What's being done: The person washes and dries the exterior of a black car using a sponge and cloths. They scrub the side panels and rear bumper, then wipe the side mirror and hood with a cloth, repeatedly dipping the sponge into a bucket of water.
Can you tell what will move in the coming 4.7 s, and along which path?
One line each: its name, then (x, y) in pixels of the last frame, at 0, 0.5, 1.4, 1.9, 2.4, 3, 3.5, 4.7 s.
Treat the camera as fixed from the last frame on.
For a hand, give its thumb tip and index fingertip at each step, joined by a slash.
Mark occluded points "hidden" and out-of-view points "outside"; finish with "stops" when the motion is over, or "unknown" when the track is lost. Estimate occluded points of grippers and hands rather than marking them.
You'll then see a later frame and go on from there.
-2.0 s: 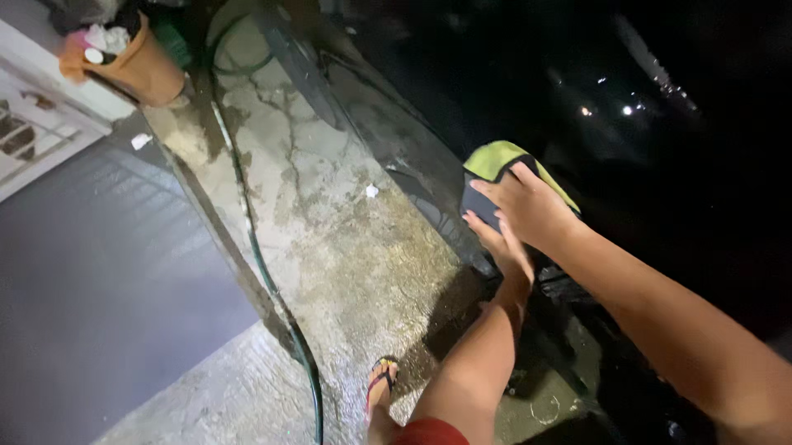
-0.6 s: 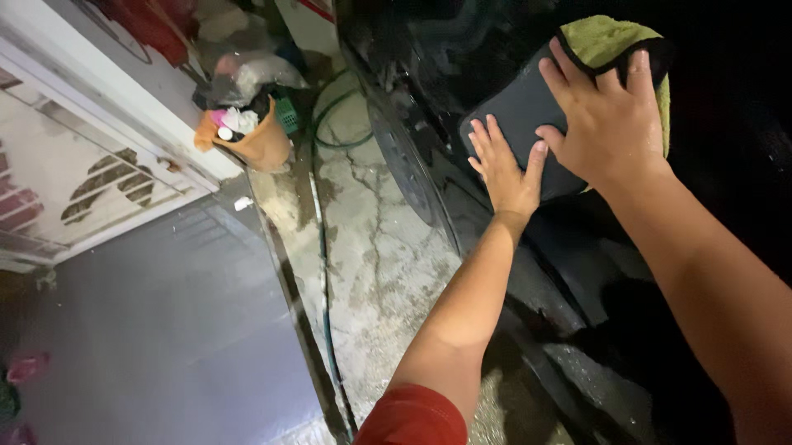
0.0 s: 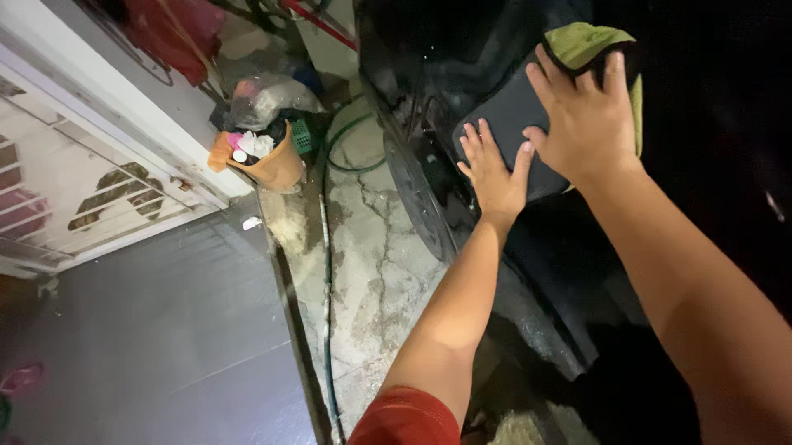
gray and yellow-green microfiber cloth: (551, 111) (515, 92) (433, 98) (435, 121) (445, 134) (452, 149) (457, 156) (465, 205)
left hand: (531, 147)/(480, 123) (499, 122)/(452, 99) (421, 134)/(402, 122) (431, 159)/(411, 154) (442, 168)/(418, 154) (458, 196)/(457, 166) (445, 180)/(425, 176) (459, 232)/(442, 227)
right hand: (530, 136)/(538, 65) (496, 108)/(501, 45) (420, 127)/(409, 90) (425, 149)/(412, 113) (432, 155)/(418, 118) (437, 175)/(433, 146) (438, 173)/(432, 139) (458, 225)/(441, 191)

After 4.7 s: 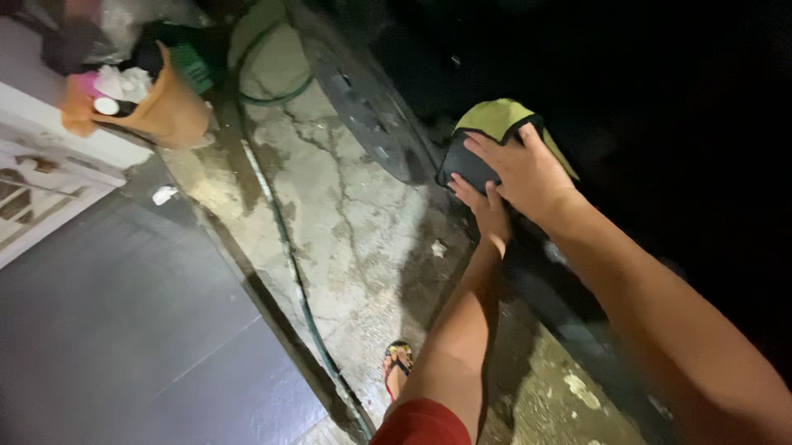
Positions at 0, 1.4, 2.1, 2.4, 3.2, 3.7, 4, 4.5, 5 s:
gray and yellow-green microfiber cloth: (497, 146) (708, 353) (601, 291) (561, 247) (489, 226) (495, 292) (566, 341) outside (763, 432)
left hand: (490, 183)/(455, 175) (680, 363)/(626, 337) (564, 277)/(601, 272) (536, 231)/(568, 230) (464, 222)/(488, 214) (485, 262)/(489, 264) (534, 311)/(541, 311) (751, 436)/(734, 419) outside/(759, 387)
right hand: (503, 183)/(470, 137) (729, 387)/(681, 341) (631, 334)/(615, 307) (579, 277)/(575, 260) (498, 235)/(491, 221) (514, 312)/(505, 305) (614, 342)/(596, 338) outside outside

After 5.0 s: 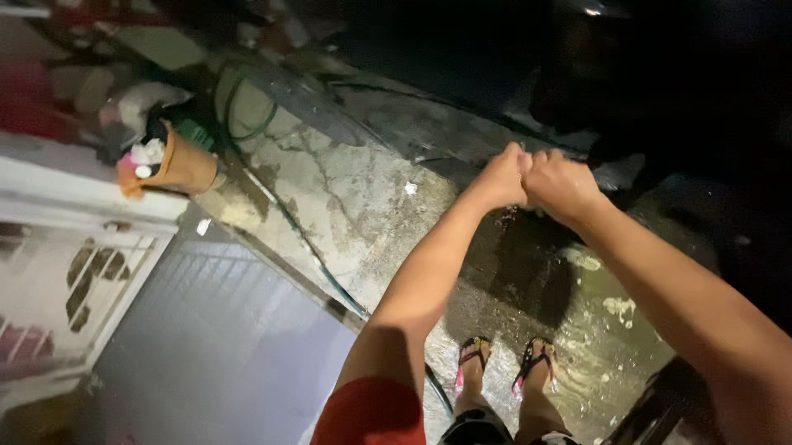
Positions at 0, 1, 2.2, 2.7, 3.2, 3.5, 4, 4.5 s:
gray and yellow-green microfiber cloth: (525, 183) hidden outside outside outside outside outside outside
left hand: (539, 202)/(525, 161) (578, 181)/(598, 157) outside outside (755, 340)/(757, 313) (746, 351)/(749, 315) outside outside
right hand: (536, 177)/(536, 160) (594, 199)/(599, 189) outside outside outside outside outside (780, 371)/outside

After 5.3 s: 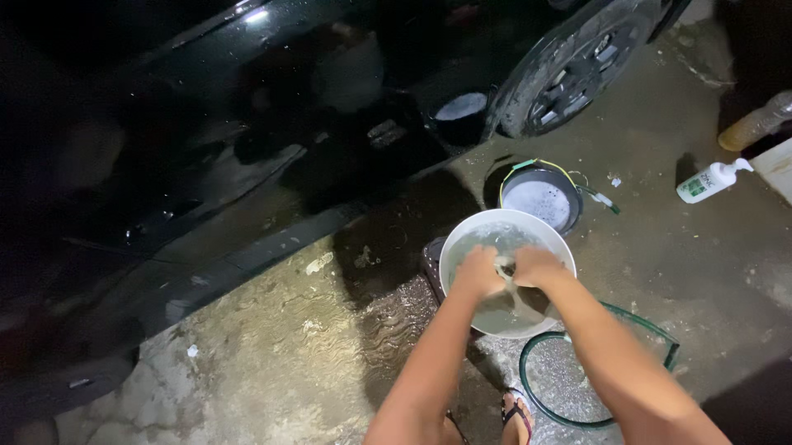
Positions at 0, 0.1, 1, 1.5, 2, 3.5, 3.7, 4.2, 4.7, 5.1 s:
beige chamois cloth: (510, 282) (507, 289) (485, 201) (477, 203) (478, 214) (440, 237) (432, 244) (418, 253) (426, 246) (416, 218)
left hand: (498, 277)/(495, 257) (502, 293)/(499, 277) (471, 223)/(462, 199) (469, 219)/(451, 196) (448, 265)/(457, 229) (481, 291)/(478, 287) (461, 287)/(458, 284) (442, 291)/(440, 292) (437, 270)/(431, 270) (391, 208)/(377, 193)
right hand: (518, 277)/(516, 267) (510, 284)/(509, 278) (517, 177)/(516, 177) (501, 175)/(490, 175) (472, 190)/(479, 181) (429, 238)/(433, 236) (423, 239)/(425, 236) (411, 246)/(414, 239) (404, 217)/(417, 218) (429, 161)/(443, 161)

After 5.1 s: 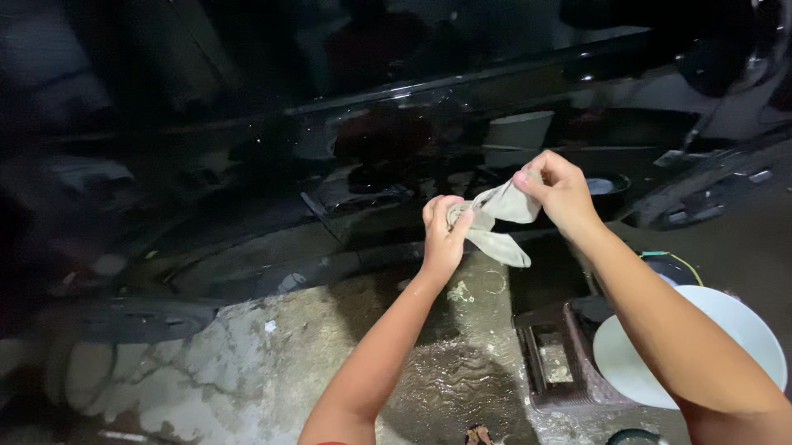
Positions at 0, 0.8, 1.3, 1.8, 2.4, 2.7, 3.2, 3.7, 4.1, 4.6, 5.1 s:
beige chamois cloth: (495, 218) (507, 186) (528, 124) (667, 71) (678, 48) (719, 47) (703, 80) (680, 64) (653, 43) (636, 12) (650, 14)
left hand: (470, 213)/(460, 198) (494, 179)/(503, 172) (532, 118)/(544, 104) (682, 100)/(686, 48) (706, 35)/(734, 35) (745, 68)/(757, 79) (705, 140)/(710, 143) (652, 126)/(668, 119) (650, 70)/(661, 66) (658, 3)/outside (655, 49)/(686, 15)
right hand: (516, 179)/(529, 182) (510, 129)/(525, 120) (677, 18)/(680, 10) outside outside outside outside (772, 23)/outside (767, 3)/outside (767, 15)/outside (738, 16)/outside

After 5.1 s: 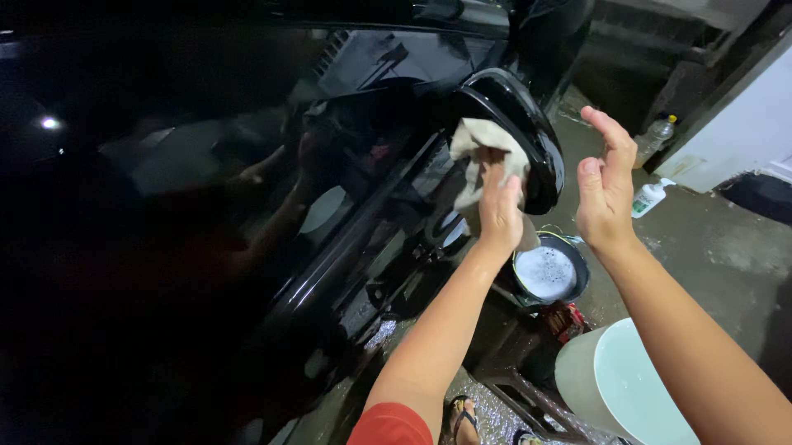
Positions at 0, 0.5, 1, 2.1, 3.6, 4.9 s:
beige chamois cloth: (488, 158) (483, 232) (432, 271) (437, 253) (426, 264) (417, 265)
left hand: (511, 179)/(510, 151) (475, 209)/(481, 190) (414, 239)/(400, 224) (432, 270)/(437, 248) (380, 250)/(416, 242) (486, 337)/(479, 335)
right hand: (584, 159)/(596, 116) (510, 190)/(508, 152) (431, 232)/(435, 218) (445, 229)/(433, 216) (422, 259)/(428, 254) (396, 280)/(420, 285)

